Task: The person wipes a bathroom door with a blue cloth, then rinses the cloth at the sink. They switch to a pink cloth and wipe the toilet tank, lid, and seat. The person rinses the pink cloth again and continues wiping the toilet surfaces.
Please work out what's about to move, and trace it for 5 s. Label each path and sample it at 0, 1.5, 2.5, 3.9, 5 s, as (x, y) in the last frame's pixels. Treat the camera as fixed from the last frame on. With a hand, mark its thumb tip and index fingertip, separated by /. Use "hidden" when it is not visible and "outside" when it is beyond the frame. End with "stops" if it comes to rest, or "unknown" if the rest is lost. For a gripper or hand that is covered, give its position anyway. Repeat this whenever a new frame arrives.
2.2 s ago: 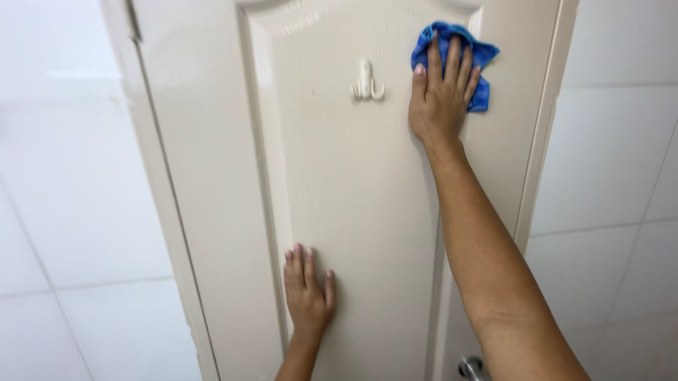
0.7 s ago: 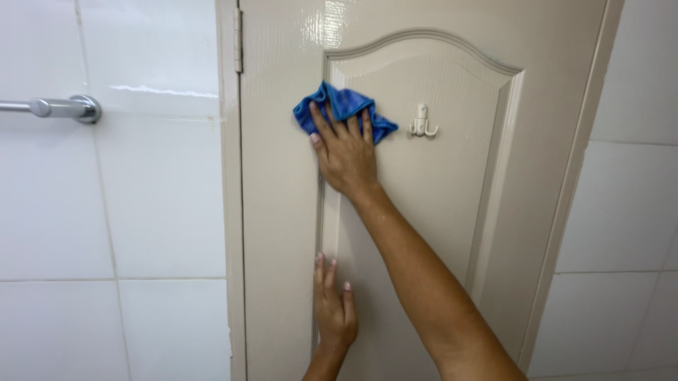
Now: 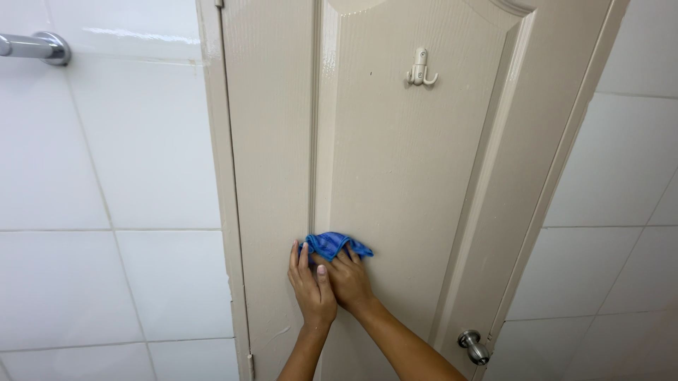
blue cloth: (335, 248) (407, 114) (426, 126) (404, 188) (427, 232)
left hand: (319, 265)/(305, 243) (360, 253)/(334, 225) (342, 252)/(334, 228) (347, 241)/(326, 212) (328, 270)/(325, 246)
right hand: (313, 273)/(310, 252) (372, 109)/(402, 92) (384, 137)/(399, 110) (378, 191)/(406, 167) (418, 233)/(449, 231)

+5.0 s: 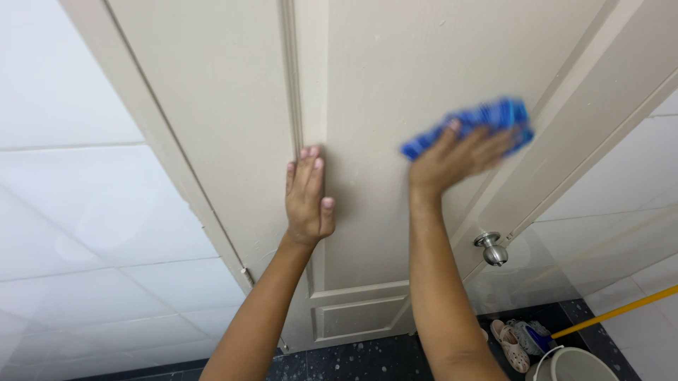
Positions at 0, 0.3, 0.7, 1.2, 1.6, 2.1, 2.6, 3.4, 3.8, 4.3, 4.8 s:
blue cloth: (471, 127) (357, 178) (464, 106) (565, 108) (485, 191) (409, 276) (335, 250) (383, 261) (380, 266) (276, 72) outside
left hand: (327, 192)/(319, 157) (337, 201)/(321, 162) (349, 184)/(335, 150) (345, 179)/(333, 151) (351, 218)/(336, 196) (304, 345)/(297, 314) (243, 362)/(235, 330) (289, 293)/(287, 264) (225, 369)/(212, 340) (193, 223)/(177, 183) (197, 130)/(166, 82)
right hand: (458, 129)/(507, 126) (325, 190)/(338, 163) (435, 113)/(485, 92) (541, 88)/(580, 65) (462, 193)/(496, 173) (425, 271)/(426, 278) (360, 247)/(361, 246) (385, 256)/(405, 262) (409, 261)/(391, 249) (255, 84)/(305, 23) outside

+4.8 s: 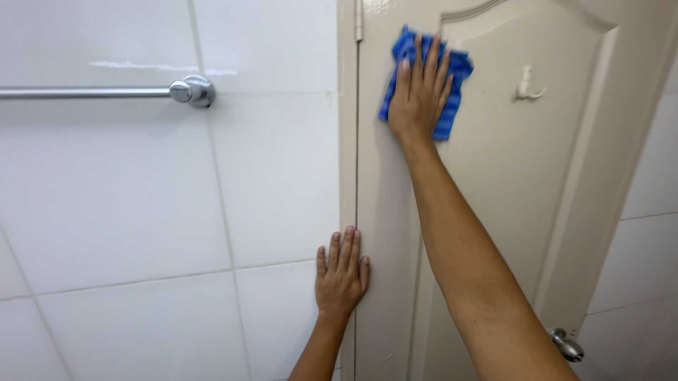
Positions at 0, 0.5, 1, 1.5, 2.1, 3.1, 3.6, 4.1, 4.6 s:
blue cloth: (427, 80) (379, 232) (375, 335) (367, 375) (393, 374) outside outside outside outside
left hand: (365, 259)/(356, 233) (390, 289)/(373, 254) (393, 360)/(389, 333) outside/(386, 378) outside outside outside outside outside
right hand: (403, 66)/(418, 37) (338, 243)/(348, 215) (338, 342)/(351, 318) (336, 376)/(350, 351) (374, 377)/(397, 362) outside outside outside outside

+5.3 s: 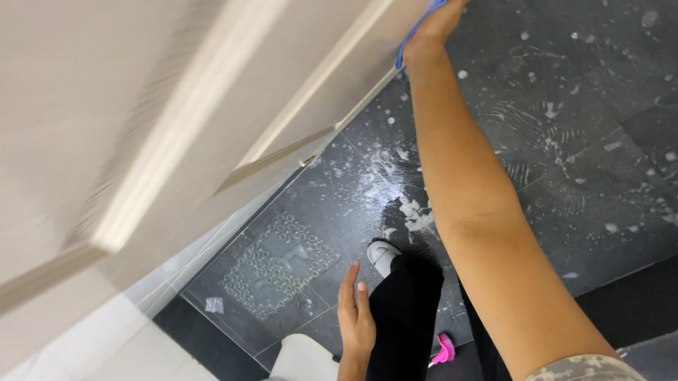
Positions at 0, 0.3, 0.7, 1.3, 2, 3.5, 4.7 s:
blue cloth: (420, 30) (367, 102) (236, 192) (194, 181) outside outside hidden
left hand: (359, 281)/(355, 261) (352, 243)/(352, 227) (296, 291)/(304, 272) (230, 360)/(246, 333) outside unknown
right hand: outside (395, 81)/(373, 74) (252, 179)/(261, 166) (179, 178)/(212, 135) outside unknown

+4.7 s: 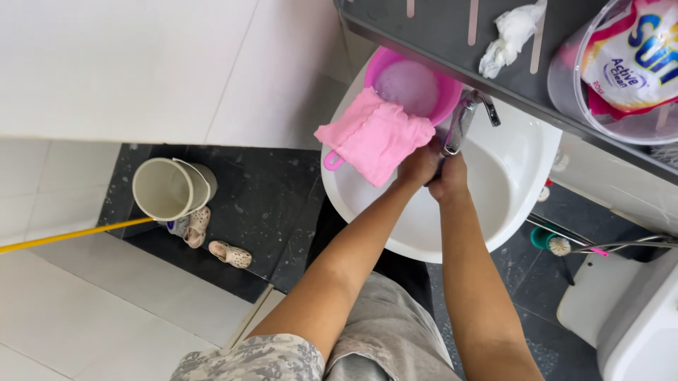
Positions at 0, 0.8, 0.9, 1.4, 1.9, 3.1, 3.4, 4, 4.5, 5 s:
blue cloth: hidden (435, 171) (432, 172) (440, 157) (427, 171) (426, 166) (426, 164) (423, 161) (429, 163) (422, 176)
left hand: (439, 139)/(432, 137) (432, 146)/(430, 152) (433, 149)/(426, 155) (420, 141)/(431, 144) (429, 146)/(429, 154) (433, 146)/(426, 147) (424, 144)/(424, 156) (425, 145)/(428, 156) (421, 140)/(427, 150) (420, 151)/(430, 160)
right hand: (448, 136)/(433, 130) (456, 157)/(448, 164) (451, 153)/(432, 151) (442, 149)/(432, 150) (455, 157)/(443, 155) (452, 155)/(431, 148) (449, 161)/(449, 167) (438, 157)/(434, 158) (455, 158)/(455, 163) (449, 152)/(445, 162)

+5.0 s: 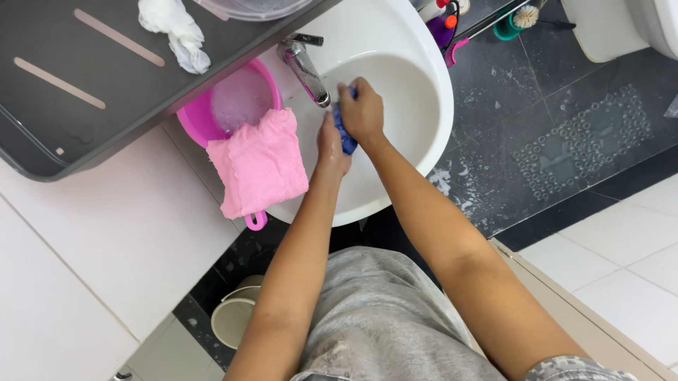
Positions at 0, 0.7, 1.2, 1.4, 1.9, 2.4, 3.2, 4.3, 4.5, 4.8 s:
blue cloth: (344, 125) (334, 100) (340, 103) (341, 122) (334, 110) (336, 111) (337, 97) (344, 107) (329, 119) (337, 125)
left hand: (324, 109)/(338, 105) (319, 95)/(329, 94) (322, 96)/(329, 95) (320, 99)/(327, 100) (313, 98)/(324, 96) (319, 101)/(321, 94) (318, 96)/(324, 93) (321, 93)/(334, 96) (310, 97)/(323, 99) (315, 97)/(329, 105)
right hand: (331, 91)/(341, 98) (330, 92)/(333, 101) (334, 85)/(341, 98) (332, 91)/(342, 100) (320, 107)/(325, 102) (340, 91)/(344, 87) (337, 92)/(334, 75) (338, 83)/(348, 95) (322, 103)/(328, 104) (320, 105)/(328, 106)

